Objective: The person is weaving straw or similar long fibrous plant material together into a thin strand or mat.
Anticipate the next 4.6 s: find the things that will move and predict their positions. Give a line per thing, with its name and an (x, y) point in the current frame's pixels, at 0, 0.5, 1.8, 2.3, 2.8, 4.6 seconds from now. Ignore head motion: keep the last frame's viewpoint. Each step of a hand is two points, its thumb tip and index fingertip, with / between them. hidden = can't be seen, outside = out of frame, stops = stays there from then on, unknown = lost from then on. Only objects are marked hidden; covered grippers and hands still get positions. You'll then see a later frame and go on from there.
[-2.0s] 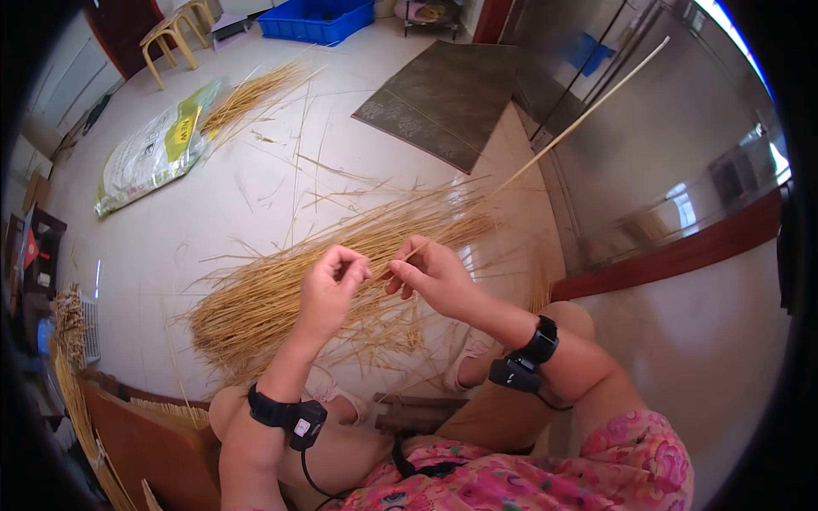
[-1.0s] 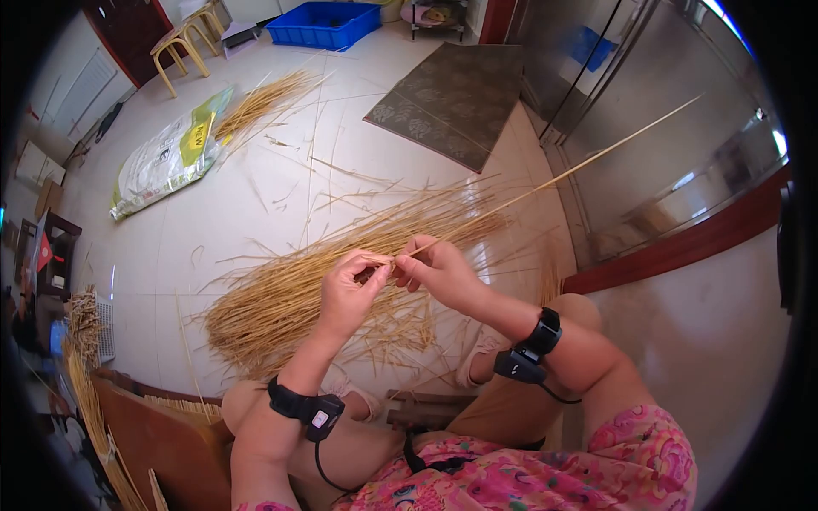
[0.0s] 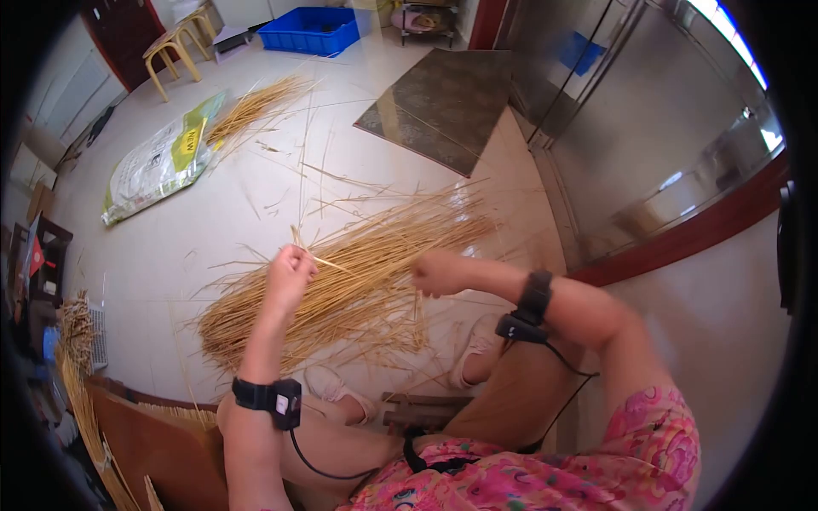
long straw stalk: (313, 258) (270, 191) (266, 174) (264, 179) (264, 177) (325, 157)
red doormat with dark patterned back: (438, 105) (438, 105) (433, 103) (425, 96) (406, 138) (645, 186)
left hand: (313, 253)/(311, 258) (327, 241)/(337, 256) (337, 236)/(344, 249) (338, 238)/(344, 250) (339, 238)/(345, 251) (366, 239)/(365, 255)
right hand: (419, 285)/(425, 290) (418, 209)/(422, 211) (452, 167)/(453, 163) (437, 140)/(436, 138) (447, 128)/(448, 126) unknown

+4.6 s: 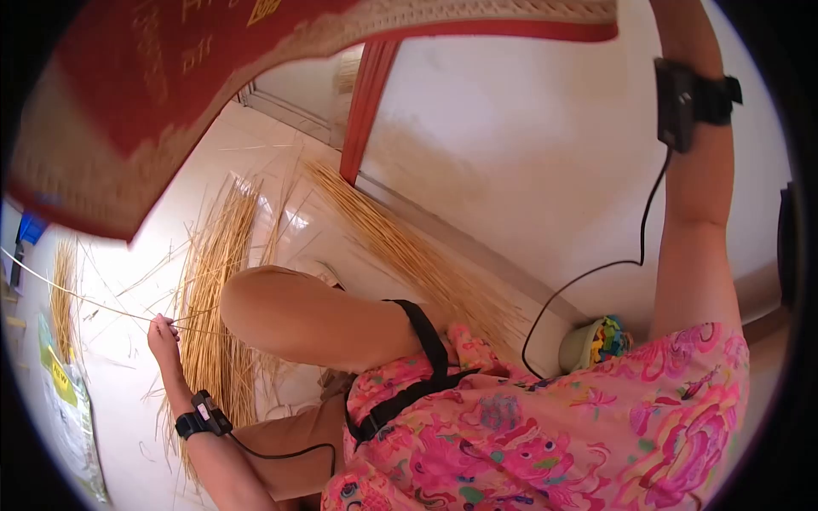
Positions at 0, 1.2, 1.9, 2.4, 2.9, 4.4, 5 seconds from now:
long straw stalk: (89, 301) (102, 332) (111, 297) (103, 272) (94, 329) (109, 225) (138, 161)
red doormat with dark patterned back: (192, 70) (590, 301) hidden hidden hidden hidden hidden
left hand: (157, 314)/(170, 323) (149, 327)/(160, 333) (160, 328)/(175, 338) (193, 353)/(203, 366) (135, 353)/(139, 354) (155, 379)/(155, 382) (162, 393)/(164, 393)

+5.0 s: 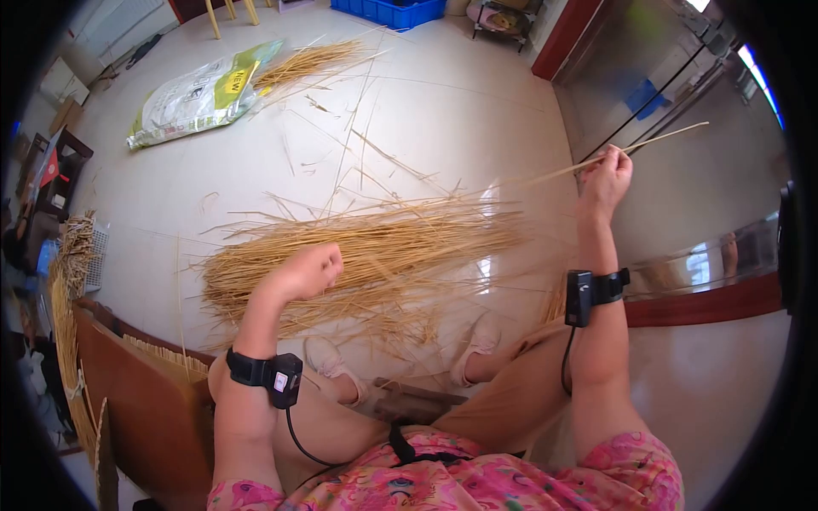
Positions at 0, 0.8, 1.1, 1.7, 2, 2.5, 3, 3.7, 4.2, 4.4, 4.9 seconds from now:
long straw stalk: (575, 167) (405, 165) (453, 169) (465, 162) (448, 171) (505, 159) (498, 160) (388, 213) (391, 216) (404, 207) (462, 175)
left hand: (338, 269)/(337, 269) (378, 221)/(385, 219) (356, 223)/(363, 214) (421, 274)/(419, 277) (407, 254)/(414, 264) (379, 246)/(385, 257) (396, 284)/(393, 275) (366, 199)/(367, 192) (362, 201)/(371, 200) (370, 208)/(378, 208) (396, 297)/(398, 288)
right hand: (612, 146)/(606, 146) (396, 247)/(393, 248) (422, 211)/(412, 213) (435, 192)/(436, 202) (422, 215)/(426, 224) (480, 167)/(474, 174) (471, 168)/(462, 175) (379, 266)/(387, 277) (378, 267)/(384, 275) (383, 249)/(386, 258) (441, 182)/(431, 194)

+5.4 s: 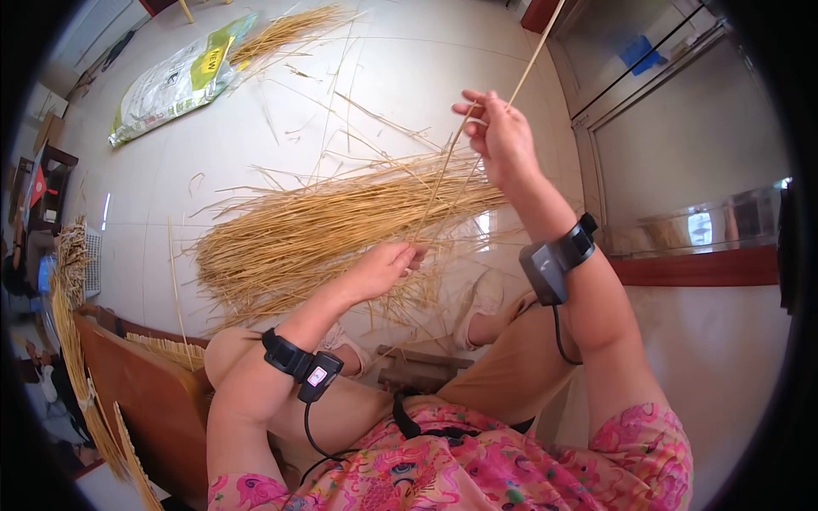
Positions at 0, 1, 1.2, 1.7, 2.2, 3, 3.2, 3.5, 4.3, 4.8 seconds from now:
long straw stalk: (509, 105) (550, 99) (623, 178) hidden hidden hidden hidden hidden hidden hidden
left hand: (414, 250)/(421, 256) (396, 239)/(388, 221) (398, 243)/(394, 225) (394, 253)/(391, 238) (378, 258)/(373, 248) (355, 213)/(353, 195) (380, 176)/(376, 152) (400, 166)/(390, 155) (373, 172)/(376, 161) (375, 180)/(381, 170)
right hand: (492, 93)/(466, 97) (535, 104)/(531, 108) (616, 192)/(618, 199) (552, 405)/(555, 404) (614, 306)/(611, 309) (474, 199)/(479, 195) (484, 205)/(488, 196) (486, 204)/(489, 192) (480, 204)/(483, 189) (486, 199)/(489, 181)

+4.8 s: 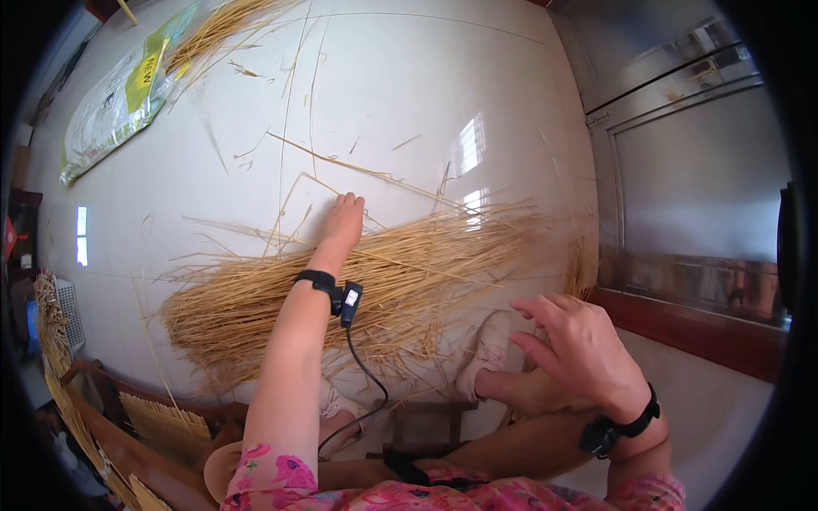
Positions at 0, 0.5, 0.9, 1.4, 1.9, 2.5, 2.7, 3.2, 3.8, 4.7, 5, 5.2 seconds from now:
straw stalk with loose sheath: (351, 167) (366, 184) (334, 222) outside (686, 455) (651, 466) (633, 486) (627, 465) (626, 342) (612, 431) (644, 381) (653, 334)
left hand: (352, 219)/(359, 203) (391, 206)/(404, 188) (365, 227)/(375, 221) (470, 370)/(487, 364) (365, 406)/(367, 387) (370, 386)/(371, 373) (367, 383)/(369, 374) (324, 363)/(331, 364) (396, 432)/(393, 416) (378, 376)/(398, 365) (324, 355)/(349, 356) (334, 352)/(350, 352)
right hand: (524, 342)/(530, 308) (523, 341)/(532, 307) (523, 364)/(531, 327) (515, 405)/(505, 373) (564, 365)/(535, 365) (417, 359)/(420, 359) (399, 371)/(403, 370) (424, 354)/(422, 355) (513, 264)/(503, 269) (451, 328)/(448, 329) (468, 306)/(463, 306) (506, 269)/(497, 272)

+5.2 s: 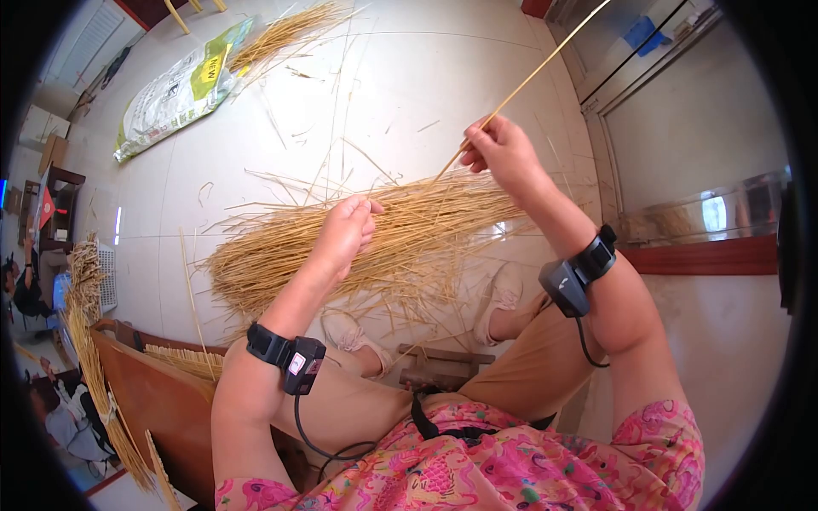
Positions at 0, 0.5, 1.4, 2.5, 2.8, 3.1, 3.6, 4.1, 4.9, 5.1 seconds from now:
straw stalk with loose sheath: (518, 89) (516, 88) (519, 92) (499, 101) (491, 92) (486, 86) (501, 93) (698, 214) hidden hidden
left hand: (369, 205)/(380, 211) (408, 243)/(406, 220) (381, 223)/(378, 214) (383, 202)/(387, 201) (384, 201)/(387, 202) (379, 197)/(381, 198) (396, 210)/(390, 192) (387, 267)/(384, 247) (384, 279)/(385, 260) (390, 272)/(390, 255)
right hand: (471, 128)/(468, 135) (481, 120)/(477, 127) (449, 143)/(433, 154) (469, 134)/(455, 147) (432, 178)/(429, 191) (440, 284)/(441, 272) (461, 126)/(457, 133) (690, 226)/(689, 226) (585, 343)/(585, 344) (593, 252)/(590, 253)

